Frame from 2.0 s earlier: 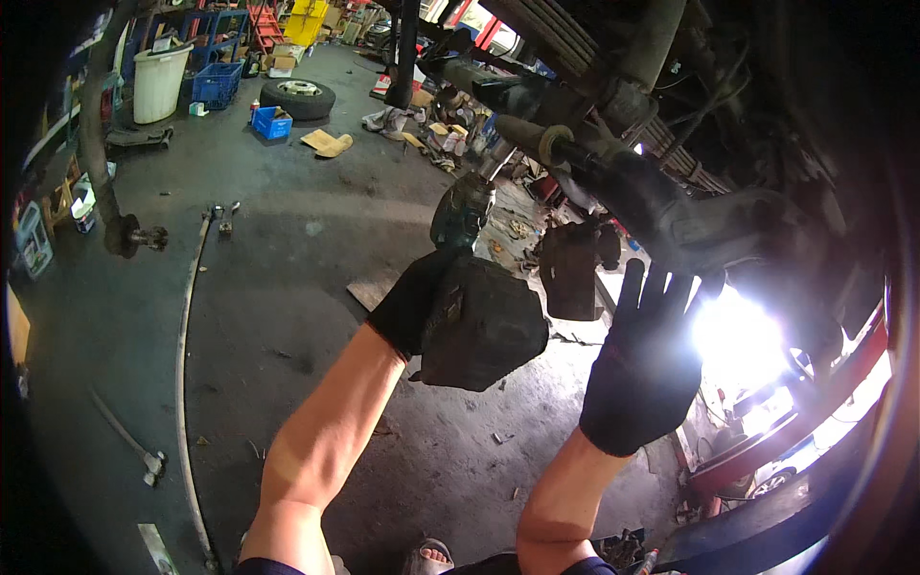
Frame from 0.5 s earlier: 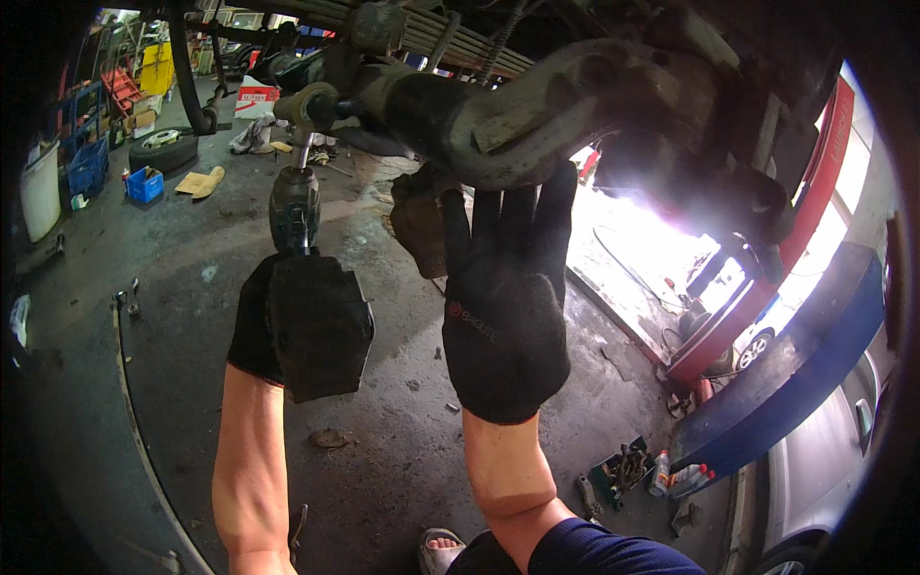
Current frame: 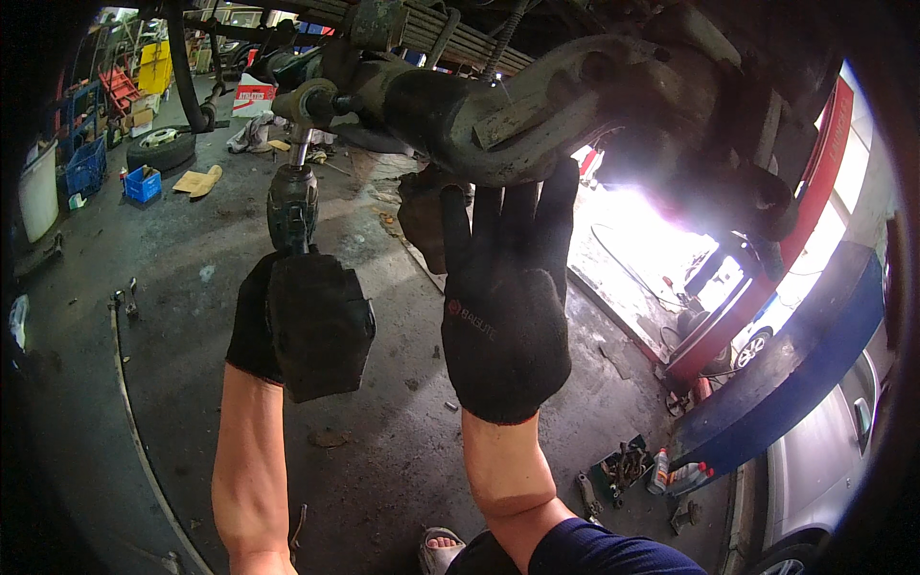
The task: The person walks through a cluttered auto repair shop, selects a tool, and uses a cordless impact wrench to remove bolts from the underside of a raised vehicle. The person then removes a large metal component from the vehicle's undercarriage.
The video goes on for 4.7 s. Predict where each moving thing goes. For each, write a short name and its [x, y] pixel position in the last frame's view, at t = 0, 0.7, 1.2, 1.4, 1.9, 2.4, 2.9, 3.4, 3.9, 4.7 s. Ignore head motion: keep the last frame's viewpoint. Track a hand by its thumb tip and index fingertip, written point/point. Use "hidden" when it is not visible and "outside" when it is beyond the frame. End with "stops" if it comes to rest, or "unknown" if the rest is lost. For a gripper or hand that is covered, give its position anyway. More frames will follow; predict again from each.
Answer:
left hand: [282, 257]/[306, 256] [290, 263]/[315, 264] [289, 261]/[310, 259] [291, 258]/[314, 259] [298, 257]/[321, 263] [297, 255]/[320, 258] [317, 273]/[328, 271] [288, 259]/[313, 260] [290, 257]/[313, 253] [298, 268]/[310, 255]
right hand: [482, 239]/[550, 154] [500, 233]/[561, 147] [519, 234]/[561, 149] [537, 239]/[560, 148] [568, 255]/[568, 153] [558, 257]/[571, 157] [504, 241]/[555, 153] [463, 232]/[555, 144] [526, 223]/[556, 143] [495, 228]/[532, 149]

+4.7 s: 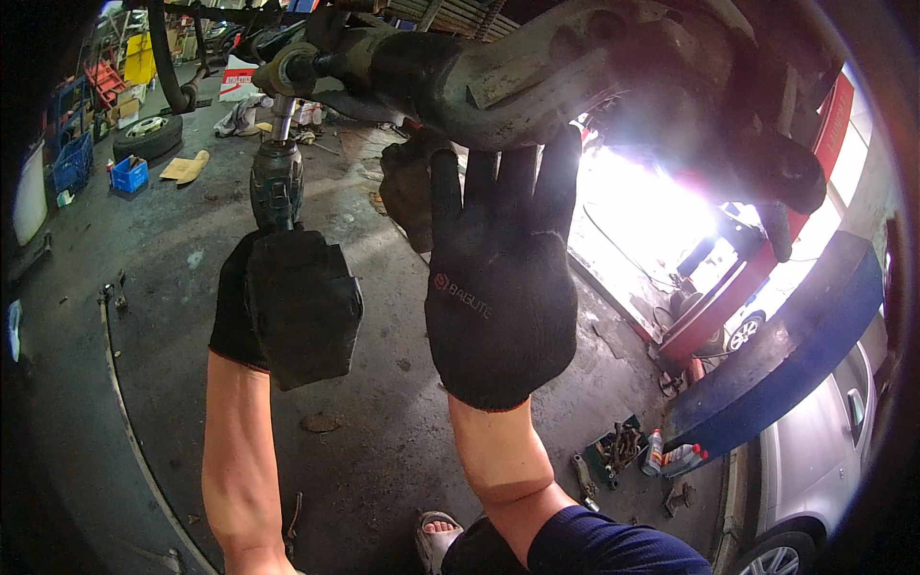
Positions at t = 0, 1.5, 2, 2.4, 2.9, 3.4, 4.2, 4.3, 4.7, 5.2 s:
cordless impact wrench: [287, 243] [293, 246] [290, 246] [289, 240] [289, 239] [290, 241] [284, 241] [287, 242] [282, 244] [304, 232]
left hand: [281, 247]/[294, 234] [276, 234]/[297, 234] [272, 238]/[288, 236] [279, 246]/[291, 239] [283, 255]/[292, 239] [265, 237]/[284, 235] [291, 255]/[295, 246] [307, 267]/[306, 253] [286, 232]/[305, 228] [308, 225]/[324, 227]
right hand: [492, 196]/[531, 113] [368, 246]/[339, 233] [299, 276]/[289, 261] [285, 268]/[279, 256] [276, 276]/[274, 261] [281, 277]/[274, 265] [311, 272]/[297, 258] [295, 286]/[288, 261] [264, 276]/[263, 262] [317, 297]/[318, 253]

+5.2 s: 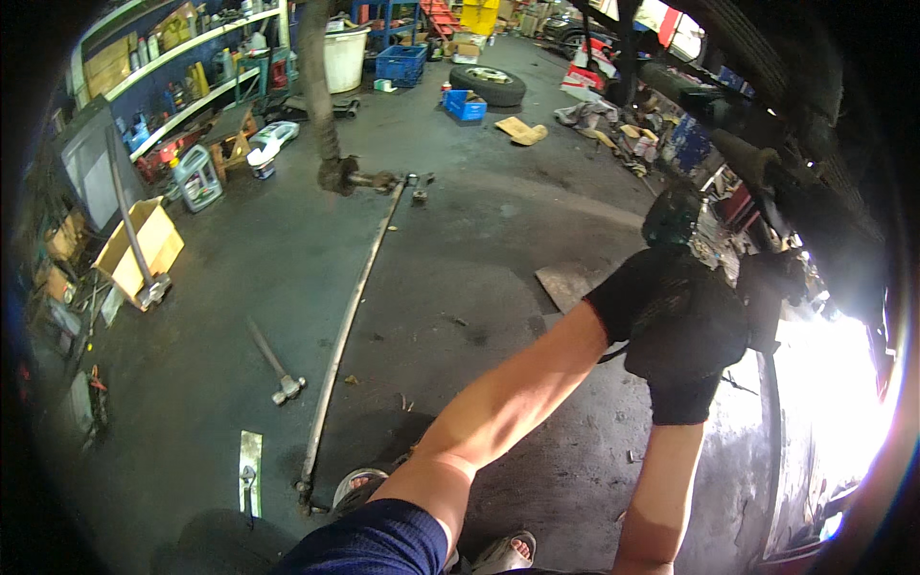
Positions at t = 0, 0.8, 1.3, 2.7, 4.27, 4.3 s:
cordless impact wrench: [678, 269] [672, 268] [678, 272] [700, 275] [653, 284] [650, 285]
left hand: [681, 266]/[692, 276] [680, 253]/[686, 265] [672, 268]/[683, 275] [659, 280]/[667, 270] [624, 306]/[634, 308] [623, 304]/[634, 306]
right hand: [659, 323]/[683, 292] [667, 289]/[685, 259] [663, 299]/[677, 270] [687, 294]/[663, 282] [655, 295]/[634, 290] [653, 295]/[633, 291]

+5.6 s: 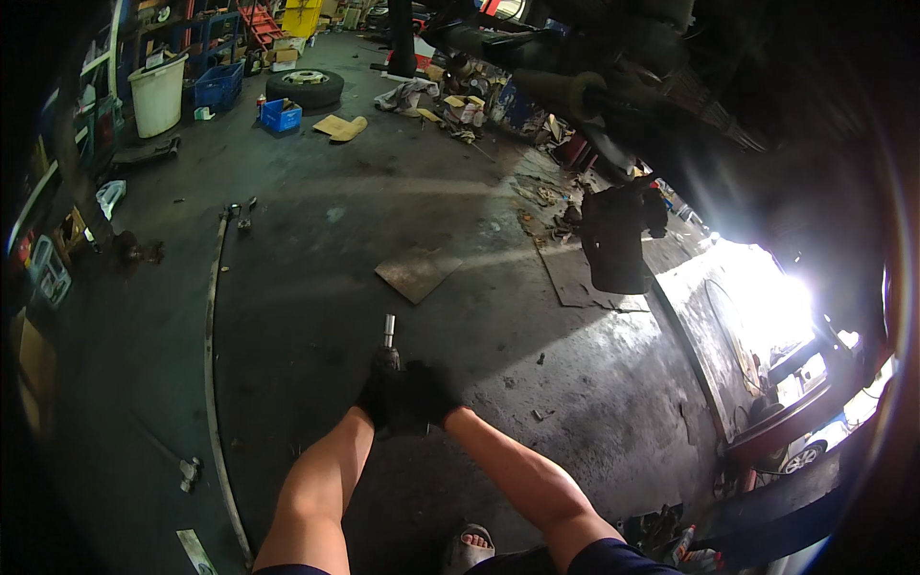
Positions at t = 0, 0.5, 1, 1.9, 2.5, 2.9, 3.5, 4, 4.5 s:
cordless impact wrench: [394, 379] [391, 402] [404, 466] stops
left hand: [389, 357]/[397, 363] [397, 395]/[393, 411] [370, 365]/[362, 373] [365, 212]/[366, 195] outside outside outside outside outside
right hand: [393, 387]/[399, 382] [389, 439]/[391, 420] [404, 504]/[413, 472] [637, 286]/[668, 254] [692, 191]/[716, 160] [684, 192]/[714, 164] [646, 192]/[676, 163] [657, 171]/[696, 138] [660, 168]/[690, 133]

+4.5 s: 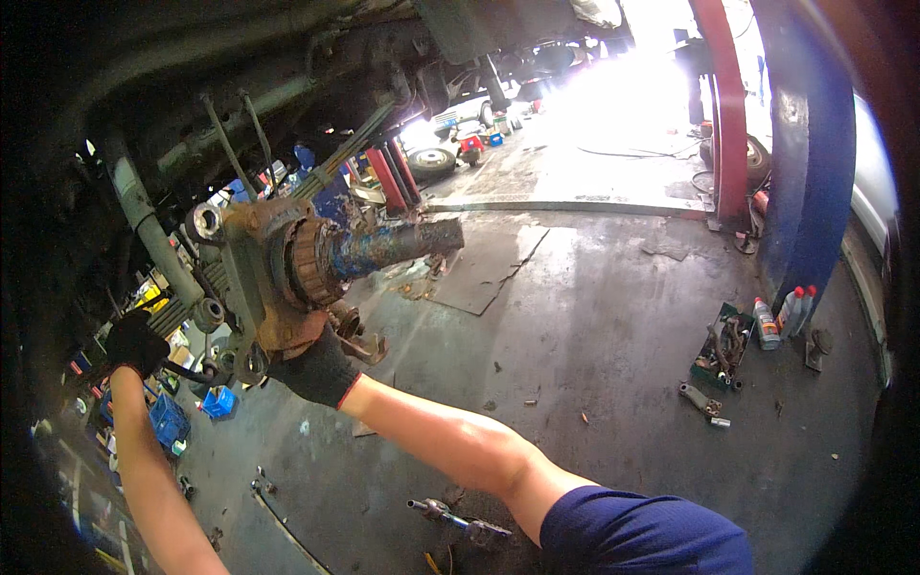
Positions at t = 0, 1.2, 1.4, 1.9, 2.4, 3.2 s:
left hand: [155, 345]/[148, 319] [160, 349]/[146, 321] [167, 354]/[146, 316] [151, 355]/[126, 315] [173, 249]/[177, 256] [175, 287]/[186, 295]
right hand: [255, 361]/[252, 316] [251, 361]/[249, 328] [268, 359]/[265, 336] [295, 350]/[282, 335] [281, 342]/[271, 345] [765, 486]/[767, 472]

